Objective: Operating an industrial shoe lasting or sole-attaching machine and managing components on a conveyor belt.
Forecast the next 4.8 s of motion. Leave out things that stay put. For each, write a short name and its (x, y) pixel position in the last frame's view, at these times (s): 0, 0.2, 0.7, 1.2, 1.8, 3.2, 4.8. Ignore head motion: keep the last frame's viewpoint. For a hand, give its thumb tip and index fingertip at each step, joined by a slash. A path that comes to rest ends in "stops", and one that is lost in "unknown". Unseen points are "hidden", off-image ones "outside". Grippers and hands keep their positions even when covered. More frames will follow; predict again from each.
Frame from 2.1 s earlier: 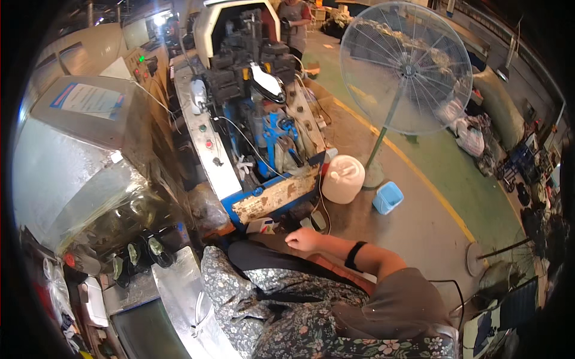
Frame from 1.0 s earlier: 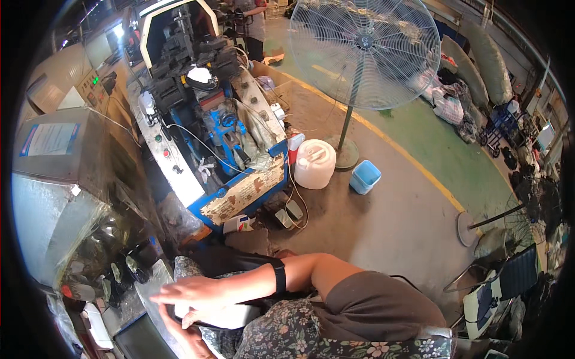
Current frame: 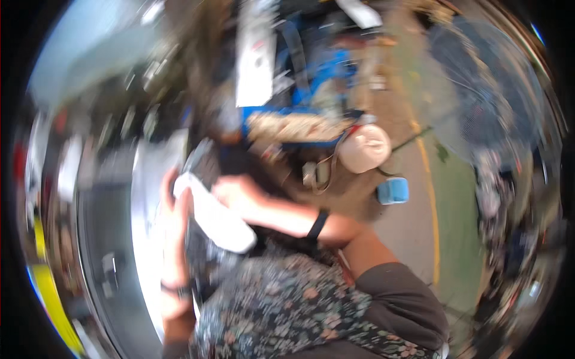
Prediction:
black shoe on last with white insole: (359, 14) (359, 14) (359, 14) (359, 14) (359, 14) (322, 25) (188, 132)
black shoe on last with white insole: (214, 215) (215, 228) (208, 229) (191, 226) (201, 220) (135, 253) (132, 260)
left hand: (184, 196)/(173, 177) (190, 200)/(184, 191) (196, 198)/(192, 189) (182, 209)/(180, 209) (176, 174)/(179, 192) (182, 210)/(177, 199) (142, 256)/(125, 269)
right hand: (215, 196)/(219, 199) (216, 188)/(215, 206) (217, 213)/(212, 202) (194, 208)/(201, 191) (186, 164)/(191, 171) (328, 69)/(340, 37) (210, 127)/(215, 111)

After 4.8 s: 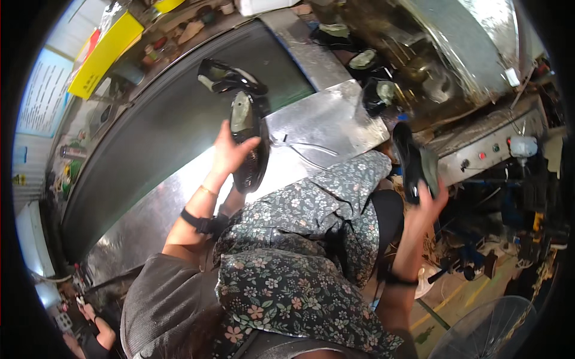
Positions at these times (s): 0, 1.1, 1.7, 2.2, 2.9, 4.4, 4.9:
black shoe on last with white insole: (415, 163) (390, 96) stops
black shoe on last with white insole: (248, 141) (518, 261) (518, 252) (521, 251) (528, 241) (517, 256) (517, 256)
black shoe on last with white insole: (229, 78) (229, 78) (229, 78) (229, 78) (229, 78) (336, 228) (341, 226)
left hand: (252, 138)/(223, 119) (307, 200)/(316, 183) (310, 197)/(313, 191) (332, 225)/(341, 212) (283, 130)/(279, 115) (346, 172)/(353, 166) (364, 199)/(367, 184)
right hand: (424, 182)/(434, 174) (505, 269)/(524, 262) (501, 267)/(518, 252) (502, 254)/(519, 249) (520, 242)/(531, 237) (351, 204)/(360, 192) (354, 205)/(372, 189)

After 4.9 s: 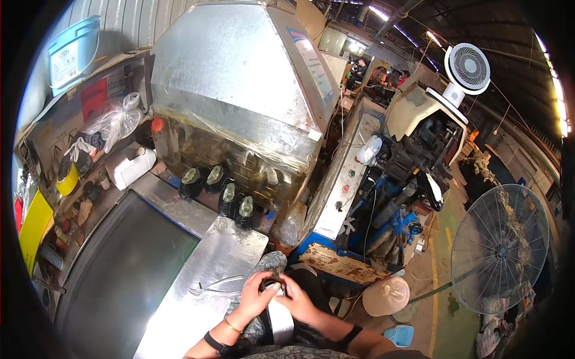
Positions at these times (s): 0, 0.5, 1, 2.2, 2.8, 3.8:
black shoe on last with white insole: (279, 312) (273, 300) (278, 309) (293, 335) (294, 331) (288, 332)
left hand: (277, 286)/(272, 276) (269, 281)/(265, 266) (275, 285)/(271, 273) (282, 326)/(284, 321) (300, 327)/(302, 316) (294, 329)/(297, 321)
right hand: (276, 295)/(279, 277) (291, 283)/(273, 295) (282, 300)/(284, 297) (301, 326)/(291, 312) (310, 313)/(308, 313) (306, 318)/(306, 315)

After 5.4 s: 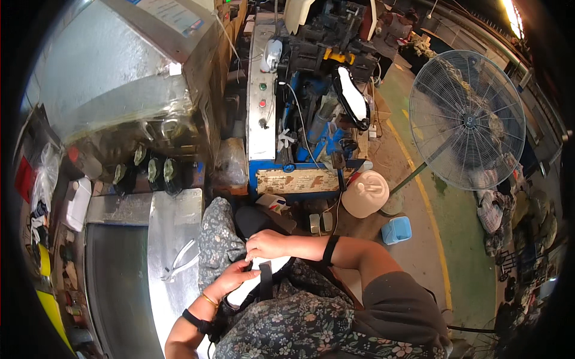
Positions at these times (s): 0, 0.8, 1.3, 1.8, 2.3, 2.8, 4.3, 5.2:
black shoe on last with white insole: (256, 280) (244, 289) (259, 275) (264, 280) (262, 277) (263, 282) (217, 280) (172, 285)
metal lasting pliers: (181, 263) (169, 268) (238, 230) (281, 253) (278, 250) (288, 260) (229, 232) (173, 239)
left hand: (258, 274)/(260, 267) (255, 276)/(254, 263) (262, 269)/(259, 251) (276, 261)/(269, 255) (272, 263)/(262, 253) (272, 258)/(275, 261) (218, 275)/(217, 268) (219, 293)/(213, 283)
right hand: (250, 259)/(252, 256) (175, 272)/(168, 262) (245, 241)/(252, 248) (291, 258)/(301, 261) (291, 258)/(298, 253) (300, 265)/(303, 258) (235, 239)/(247, 243) (340, 105)/(348, 87)

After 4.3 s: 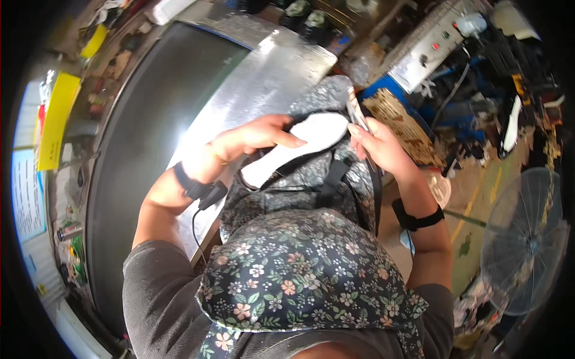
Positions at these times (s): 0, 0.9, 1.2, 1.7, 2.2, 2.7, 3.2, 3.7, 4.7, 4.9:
black shoe on last with white insole: (510, 127) (515, 117) (511, 109) (483, 107) (334, 158) (328, 30) (334, 24) stops
black shoe on last with white insole: (295, 149) (237, 121) (237, 121) (237, 121) (237, 121) (237, 139) (272, 169) (294, 132) (517, 117) (518, 115)
metal lasting pliers: (358, 119) (274, 80) stops
left hand: (302, 146)/(300, 138) (280, 162)/(283, 148) (320, 162)/(325, 149) (394, 111)/(394, 95) (282, 149)/(272, 117) (224, 169)/(220, 148) (227, 158)/(245, 162) (282, 135)/(271, 123) (276, 147)/(280, 145) (278, 147)/(281, 144)
right hand: (350, 129)/(354, 141) (502, 122)/(516, 119) (497, 122)/(515, 119) (450, 155)/(487, 134) (362, 167)/(346, 149) (321, 28)/(339, 20) (307, 161)/(293, 143) (307, 165)/(303, 126) (508, 128)/(520, 122) (512, 128)/(521, 120)

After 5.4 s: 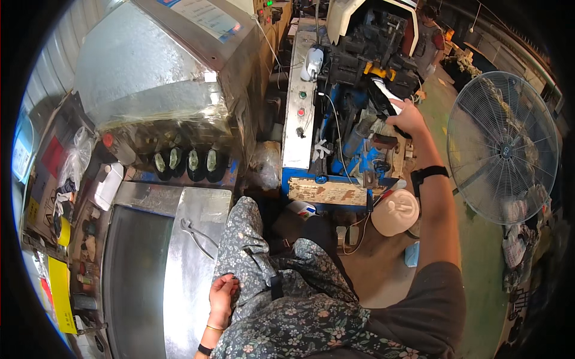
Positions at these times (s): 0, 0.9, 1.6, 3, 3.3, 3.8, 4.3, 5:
black shoe on last with white insole: (385, 101) (379, 89) (380, 78) (383, 78) (382, 78) (382, 77) (385, 98) (214, 240)
left hand: (231, 279)/(233, 275) (228, 281)/(229, 279) (226, 278)/(227, 278) (226, 279)/(228, 278) (225, 279)/(227, 278) (225, 279)/(227, 278) (228, 278)/(230, 278) (177, 228)/(192, 210)
right hand: (390, 120)/(393, 99) (373, 110)/(380, 91) (376, 96)/(381, 78) (379, 90)/(385, 74) (378, 90)/(385, 73) (378, 89)/(385, 73) (377, 116)/(390, 94) (249, 283)/(238, 237)

